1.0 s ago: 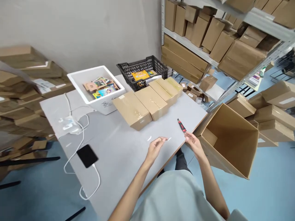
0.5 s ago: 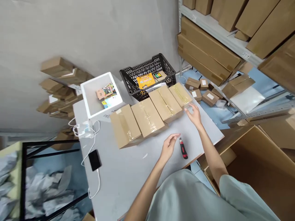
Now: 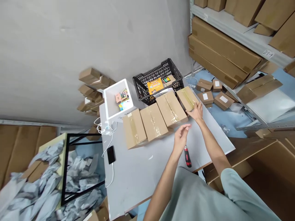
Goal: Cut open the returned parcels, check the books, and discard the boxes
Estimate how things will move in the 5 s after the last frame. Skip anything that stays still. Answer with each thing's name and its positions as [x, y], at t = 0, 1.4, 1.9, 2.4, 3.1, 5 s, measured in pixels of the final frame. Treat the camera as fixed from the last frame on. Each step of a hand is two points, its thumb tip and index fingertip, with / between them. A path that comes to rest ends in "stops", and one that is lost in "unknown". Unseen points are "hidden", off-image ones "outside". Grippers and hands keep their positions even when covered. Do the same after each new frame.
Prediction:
small taped cardboard parcel: [188, 99] [143, 185] [146, 180] [153, 183] [151, 178] [153, 178]
left hand: [189, 127]/[191, 126] [132, 194]/[134, 185] [129, 188]/[139, 184] [140, 185]/[144, 181] [135, 194]/[146, 190] [139, 189]/[146, 185]
right hand: [185, 110]/[195, 102] [160, 194]/[154, 174] [156, 188]/[161, 173] [157, 175]/[166, 173] [163, 186]/[167, 175] [164, 172]/[169, 173]

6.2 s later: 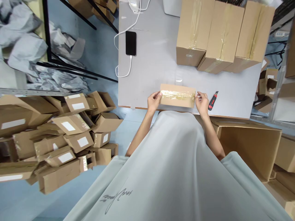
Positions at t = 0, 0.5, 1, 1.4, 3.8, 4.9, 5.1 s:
small taped cardboard parcel: [177, 96] [178, 95] [190, 95] [182, 95] [178, 97] stops
left hand: [161, 92]/[161, 93] [160, 91]/[163, 97] [176, 94]/[174, 92] [172, 92]/[169, 90] [162, 92]/[164, 95] [166, 100]/[163, 95] [165, 98]/[163, 95]
right hand: [195, 94]/[194, 93] [192, 98]/[192, 94] [196, 98]/[199, 93] [192, 95]/[189, 99] [192, 96]/[191, 97] [193, 101]/[195, 98] [195, 99]/[195, 94]

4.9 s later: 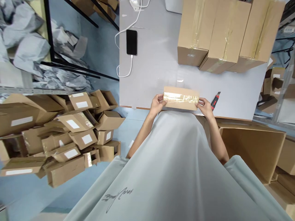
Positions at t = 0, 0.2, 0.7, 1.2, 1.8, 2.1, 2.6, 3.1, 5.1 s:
small taped cardboard parcel: [181, 99] [181, 99] [185, 100] [189, 96] [180, 98] [178, 99] [166, 101] [167, 96] [168, 94]
right hand: [194, 103]/[196, 99] [196, 101]/[197, 96] [195, 101]/[197, 98] [198, 100]/[197, 93] [197, 93]/[189, 95] [196, 95]/[190, 97] [181, 105]/[181, 106] [180, 104]/[185, 104] [225, 90]/[228, 91]

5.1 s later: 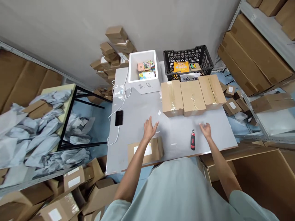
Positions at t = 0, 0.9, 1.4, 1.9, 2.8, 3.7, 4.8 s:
small taped cardboard parcel: [146, 151] [144, 154] [140, 152] [135, 160] [132, 161] [133, 161] [137, 159]
red and black utility knife: [193, 140] [165, 148] [162, 156] [150, 157] [128, 163] [128, 161] [163, 152]
left hand: [157, 122]/[150, 117] [132, 150]/[138, 145] [133, 156]/[133, 144] [134, 164]/[136, 150] [132, 165]/[137, 151] [134, 164]/[137, 150] [134, 163]/[139, 150]
right hand: [197, 126]/[202, 125] [165, 140]/[166, 143] [164, 148]/[167, 145] [150, 149]/[156, 148] [132, 161]/[137, 163] [131, 160]/[137, 163] [163, 154]/[170, 154]

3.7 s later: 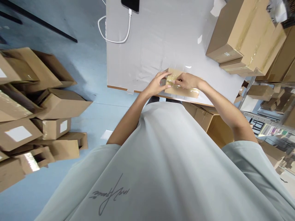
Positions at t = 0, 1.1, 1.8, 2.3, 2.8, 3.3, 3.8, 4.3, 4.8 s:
small taped cardboard parcel: [181, 84] [183, 84] [176, 82] [202, 81] [198, 79] stops
red and black utility knife: [180, 80] [207, 90] [198, 92] [217, 84] [211, 84] [210, 84] [196, 88] [191, 83] [187, 82]
left hand: [172, 87]/[171, 73] [172, 86]/[171, 75] [155, 79]/[151, 69] [187, 83]/[186, 67] [185, 83]/[187, 67] [183, 83]/[187, 68] [184, 70]/[185, 69] [190, 69]/[186, 67] [188, 69]/[186, 68]
right hand: [173, 81]/[180, 87] [200, 92]/[204, 95] [192, 84]/[190, 89] [211, 80]/[209, 82] [204, 81]/[205, 82] [204, 82]/[206, 83] [193, 91]/[191, 85] [188, 85]/[189, 76] [186, 84]/[187, 78]

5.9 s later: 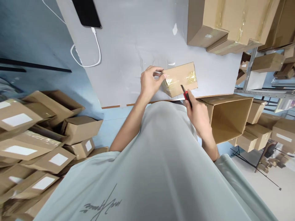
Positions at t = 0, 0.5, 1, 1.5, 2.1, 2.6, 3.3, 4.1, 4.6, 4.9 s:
red and black utility knife: [187, 96] [202, 82] [198, 78] [195, 75] [199, 84] [202, 80] [198, 78] [202, 91] [200, 81] [198, 78]
left hand: [166, 73]/[165, 70] [198, 76]/[195, 70] [193, 76]/[189, 72] [191, 75]/[189, 72] [195, 77]/[194, 73] [195, 76]/[195, 72] [196, 76]/[195, 72] [195, 77]/[192, 74] stops
right hand: [187, 101]/[186, 90] [202, 85]/[200, 75] [200, 81]/[196, 73] [197, 85]/[195, 73] [201, 92]/[200, 81] [202, 89]/[202, 76] [198, 89]/[199, 76] [206, 99]/[203, 89] [202, 90]/[201, 77] [201, 88]/[199, 76]

